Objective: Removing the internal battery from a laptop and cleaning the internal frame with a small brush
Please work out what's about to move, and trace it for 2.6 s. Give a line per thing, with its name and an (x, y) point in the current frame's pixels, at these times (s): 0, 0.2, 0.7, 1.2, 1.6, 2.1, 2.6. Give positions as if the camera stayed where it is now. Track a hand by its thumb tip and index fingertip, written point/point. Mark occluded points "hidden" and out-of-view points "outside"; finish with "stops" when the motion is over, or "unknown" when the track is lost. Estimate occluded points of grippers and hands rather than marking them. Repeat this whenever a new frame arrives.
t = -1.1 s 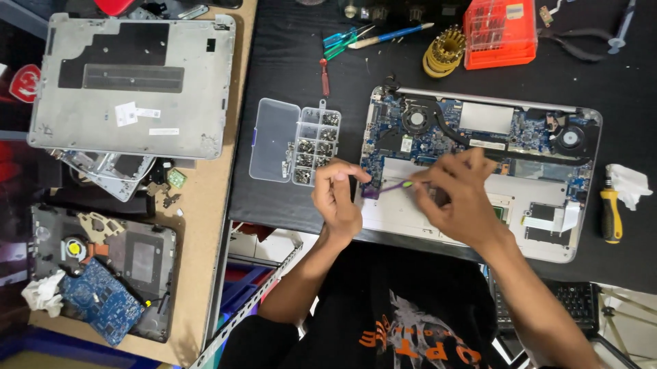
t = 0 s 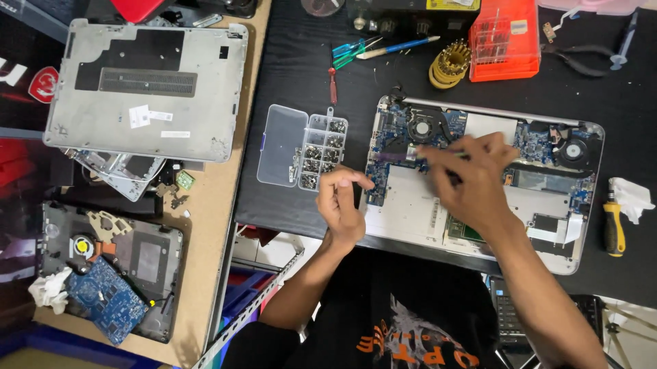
small purple brush: (409, 155) (414, 148) (415, 132) (411, 131) (428, 122) (463, 142) (469, 159)
left hand: (341, 177)/(359, 180) (342, 178)/(359, 181) (343, 177)/(360, 182) (344, 178)/(363, 181) (347, 177)/(366, 181) (382, 176)/(395, 177) (408, 179)/(413, 169)
right hand: (427, 169)/(417, 166) (433, 161)/(420, 159) (433, 147)/(422, 144) (435, 135)/(425, 130) (450, 132)/(442, 130) (483, 147)/(472, 140) (502, 151)/(488, 144)

